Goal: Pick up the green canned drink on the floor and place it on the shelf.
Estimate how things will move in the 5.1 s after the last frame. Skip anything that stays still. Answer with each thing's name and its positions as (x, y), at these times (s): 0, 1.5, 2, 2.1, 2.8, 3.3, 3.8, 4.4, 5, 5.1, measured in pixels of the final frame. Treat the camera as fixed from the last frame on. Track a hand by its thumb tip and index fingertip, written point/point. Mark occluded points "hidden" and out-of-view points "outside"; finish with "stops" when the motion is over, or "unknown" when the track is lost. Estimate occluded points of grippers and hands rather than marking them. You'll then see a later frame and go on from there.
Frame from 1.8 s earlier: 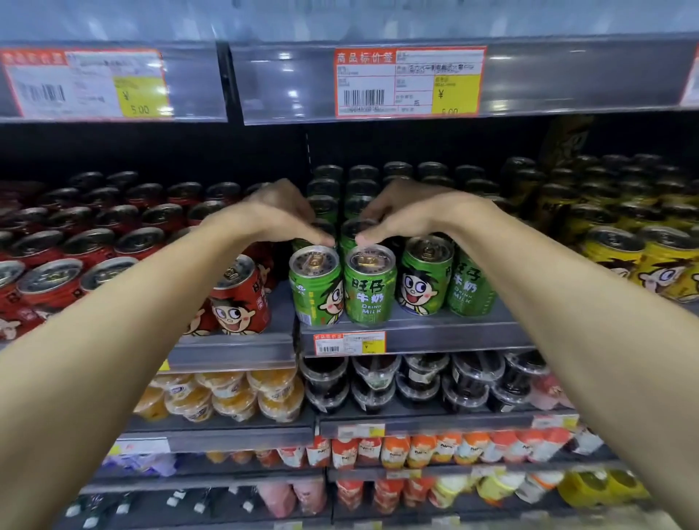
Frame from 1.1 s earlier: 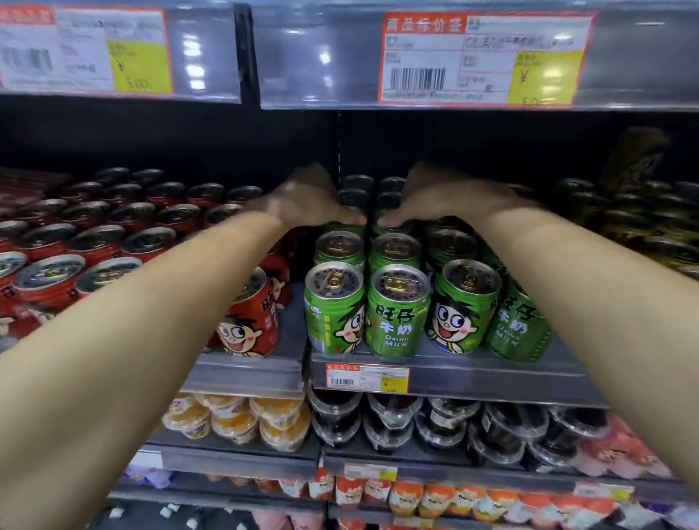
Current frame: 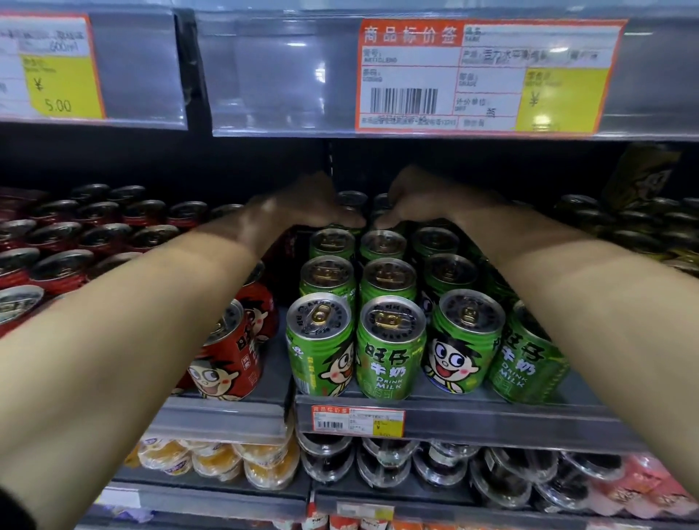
green milk can: (462, 341) (462, 341) (462, 341) (462, 341) (462, 341) (455, 342) (453, 355) stops
green milk can: hidden hidden hidden hidden hidden hidden hidden (516, 283) (504, 281) (502, 284)

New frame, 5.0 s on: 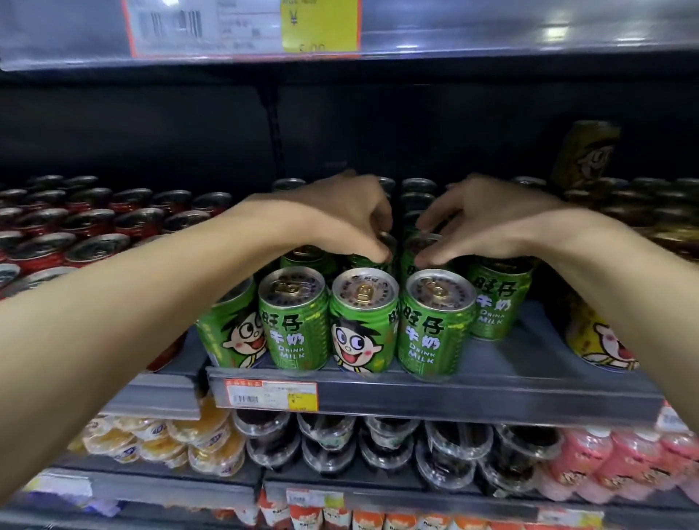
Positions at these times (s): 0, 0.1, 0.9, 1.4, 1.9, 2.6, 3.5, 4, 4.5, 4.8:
left hand: (390, 254)/(386, 237) (388, 259)/(385, 236) (386, 232)/(368, 221) (384, 237)/(380, 215) (388, 202)/(378, 197) (383, 212)/(376, 198) (389, 193)/(370, 188) (380, 190)/(358, 185) (442, 186)/(428, 191) (498, 242)/(486, 227)
right hand: (416, 261)/(414, 226) (413, 264)/(413, 231) (418, 233)/(424, 214) (413, 235)/(417, 218) (415, 202)/(427, 196) (408, 212)/(410, 195) (411, 191)/(427, 186) (399, 189)/(413, 184) (446, 163)/(457, 177) (516, 250)/(512, 250)

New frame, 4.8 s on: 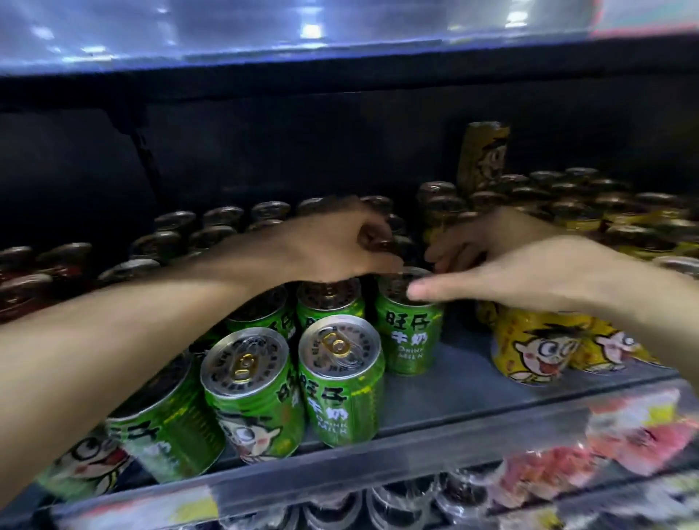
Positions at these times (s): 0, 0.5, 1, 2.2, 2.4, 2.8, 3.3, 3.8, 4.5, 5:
green milk can: (411, 322) (401, 324) (413, 351) (427, 368) stops
green milk can: (390, 260) (388, 259) (384, 281) (393, 285) (393, 285) (393, 285) (393, 285) (393, 285) (393, 285) hidden
green milk can: hidden hidden hidden (381, 234) (381, 235) (370, 236) (371, 243) (376, 249) (379, 256) hidden
left hand: (407, 265)/(396, 247) (421, 252)/(400, 254) (415, 285)/(389, 269) unknown
right hand: (414, 288)/(420, 276) (394, 322)/(415, 301) (412, 360)/(411, 324) (367, 228)/(415, 213) (363, 237)/(393, 222) (367, 241)/(375, 229) (377, 248)/(375, 224) (381, 252)/(383, 232) (369, 239)/(387, 249) (271, 236)/(310, 221)

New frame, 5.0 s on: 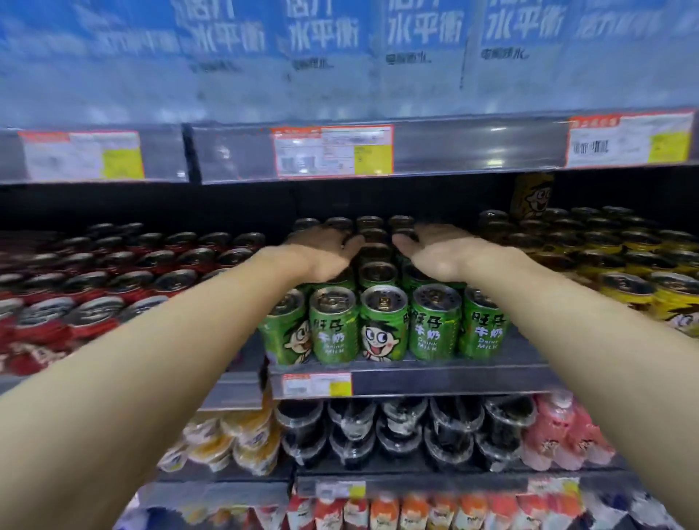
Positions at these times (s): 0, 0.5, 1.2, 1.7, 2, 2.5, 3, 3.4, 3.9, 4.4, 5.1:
green milk can: (286, 328) (286, 328) (266, 340) (255, 351) (250, 359) (285, 370) stops
green milk can: (334, 325) (334, 325) (319, 337) (312, 343) (304, 354) (335, 358) stops
green milk can: (383, 323) (383, 323) (383, 323) (383, 323) (383, 323) (381, 327) (381, 328) (382, 333) (380, 333) (385, 346) (385, 346)
left hand: (363, 236)/(351, 235) (306, 290)/(288, 296) (293, 321)/(273, 282) (293, 320)/(282, 289) (288, 319)/(281, 286) (394, 319)/(389, 276) (397, 317)/(380, 275) (399, 315)/(367, 295) (399, 319)/(376, 282) (415, 297)/(393, 266) (456, 314)/(429, 276)
right hand: (392, 234)/(407, 229) (300, 277)/(350, 287) (310, 325)/(326, 277) (317, 325)/(323, 276) (323, 331)/(303, 265) (408, 311)/(451, 282) (406, 312)/(431, 269) (413, 311)/(440, 288) (419, 319)/(426, 282) (453, 280)/(506, 275) (475, 312)/(483, 270)

